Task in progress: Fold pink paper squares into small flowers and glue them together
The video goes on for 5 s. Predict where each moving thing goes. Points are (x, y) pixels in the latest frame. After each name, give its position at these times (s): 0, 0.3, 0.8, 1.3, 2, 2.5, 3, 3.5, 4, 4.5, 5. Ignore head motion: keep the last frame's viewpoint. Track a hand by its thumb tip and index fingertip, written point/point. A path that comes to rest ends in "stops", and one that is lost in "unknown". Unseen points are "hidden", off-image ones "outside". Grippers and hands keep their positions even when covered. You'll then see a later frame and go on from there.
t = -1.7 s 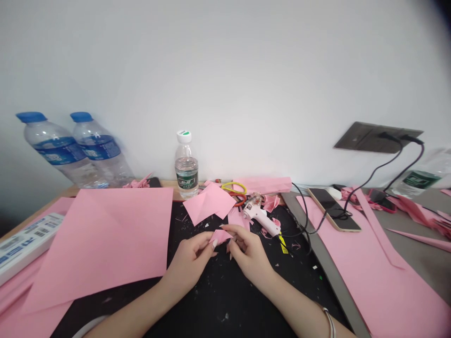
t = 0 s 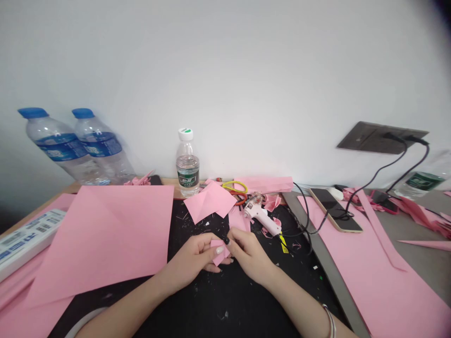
small folded pink paper: (220, 252) (221, 256) (220, 256) (220, 257) (221, 257) (222, 253) (224, 238) (222, 242) stops
left hand: (227, 247)/(226, 252) (229, 253)/(224, 258) (228, 248)/(226, 257) (229, 255)/(227, 260) (226, 253)/(229, 259) (225, 249)/(227, 258) (220, 242)/(222, 228) (216, 243)/(223, 230) (216, 244)/(224, 236) (212, 241)/(221, 235) (216, 235)/(220, 236)
right hand: (227, 240)/(235, 252) (226, 245)/(239, 257) (225, 243)/(237, 256) (226, 246)/(237, 259) (228, 239)/(238, 257) (228, 242)/(239, 255) (231, 244)/(233, 255) (230, 247)/(232, 258) (228, 249)/(231, 261) (226, 250)/(233, 261) (228, 238)/(233, 254)

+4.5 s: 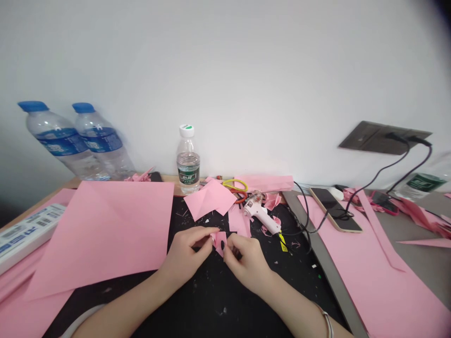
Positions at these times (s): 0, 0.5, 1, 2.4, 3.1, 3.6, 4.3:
left hand: (212, 238)/(220, 232) (216, 232)/(220, 233) (221, 236)/(214, 260) (219, 236)/(211, 255) (221, 236)/(217, 249) (223, 239)/(217, 252) (223, 240)/(214, 252)
right hand: (226, 247)/(232, 259) (227, 236)/(232, 251) (225, 242)/(231, 256) (219, 247)/(226, 250) (216, 247)/(227, 246) (225, 234)/(230, 250) (224, 235)/(230, 252)

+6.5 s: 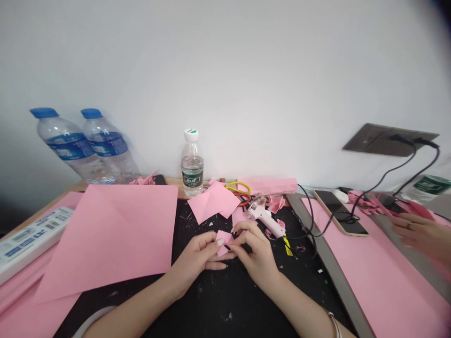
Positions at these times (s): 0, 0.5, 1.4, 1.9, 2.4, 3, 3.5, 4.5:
small folded pink paper: (224, 242) (223, 253) (221, 250) (222, 249) (223, 251) (228, 249) (226, 242) (225, 239)
left hand: (226, 238)/(232, 242) (228, 241)/(228, 253) (229, 243)/(227, 248) (228, 244)/(225, 249) (228, 245)/(228, 252) (229, 247)/(230, 256) (227, 240)/(229, 246) (225, 239)/(228, 241)

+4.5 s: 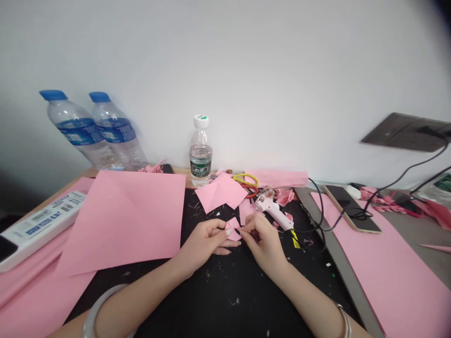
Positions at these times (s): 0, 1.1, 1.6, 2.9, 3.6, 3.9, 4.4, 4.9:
small folded pink paper: (233, 229) (232, 229) (232, 232) (228, 233) (232, 241) (233, 241) stops
left hand: (233, 229)/(237, 231) (235, 231)/(235, 233) (238, 236)/(237, 235) (232, 237)/(231, 244) (237, 248)/(237, 255) (241, 247)/(240, 251) (238, 238)/(239, 244) (239, 240)/(240, 246)
right hand: (242, 229)/(245, 236) (243, 227)/(245, 234) (237, 233)/(249, 246) (237, 235)/(233, 231) (235, 237)/(240, 246) (236, 235)/(240, 244) (244, 233)/(229, 238) (250, 227)/(236, 232)

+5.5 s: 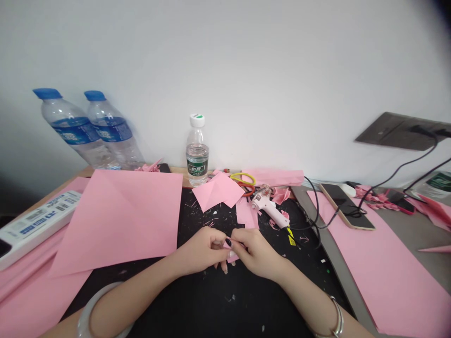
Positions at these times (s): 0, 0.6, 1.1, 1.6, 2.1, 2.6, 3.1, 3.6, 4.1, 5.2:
small folded pink paper: (231, 252) (227, 230) (227, 230) (226, 229) (226, 229) (227, 234) stops
left hand: (236, 254)/(233, 263) (232, 233)/(233, 233) (227, 226)/(227, 213) (227, 224)/(227, 214) (228, 225)/(228, 214) (229, 228)/(229, 225) (229, 228)/(230, 225) (230, 229)/(229, 228) (233, 237)/(228, 233) (231, 235)/(226, 230)
right hand: (231, 240)/(240, 256) (236, 227)/(236, 234) (234, 231)/(227, 227) (230, 239)/(226, 224) (234, 233)/(228, 234) (236, 230)/(238, 236) (233, 228)/(239, 234) (234, 229)/(240, 237) stops

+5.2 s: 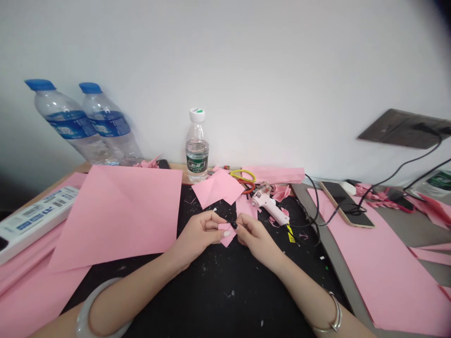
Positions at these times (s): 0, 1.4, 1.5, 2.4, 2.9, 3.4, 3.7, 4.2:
small folded pink paper: (227, 234) (227, 234) (227, 233) (228, 231) (228, 226) stops
left hand: (231, 232)/(226, 227) (230, 231)/(228, 226) (229, 228)/(226, 224) (229, 228)/(230, 225) (231, 224)/(231, 222) (229, 223)/(227, 227) (230, 223)/(228, 225) (231, 228)/(225, 229)
right hand: (233, 224)/(241, 234) (236, 223)/(242, 235) (239, 220)/(242, 234) (245, 217)/(243, 226) (233, 227)/(239, 233) (237, 229)/(238, 240) (234, 230)/(235, 239) (239, 221)/(242, 228)

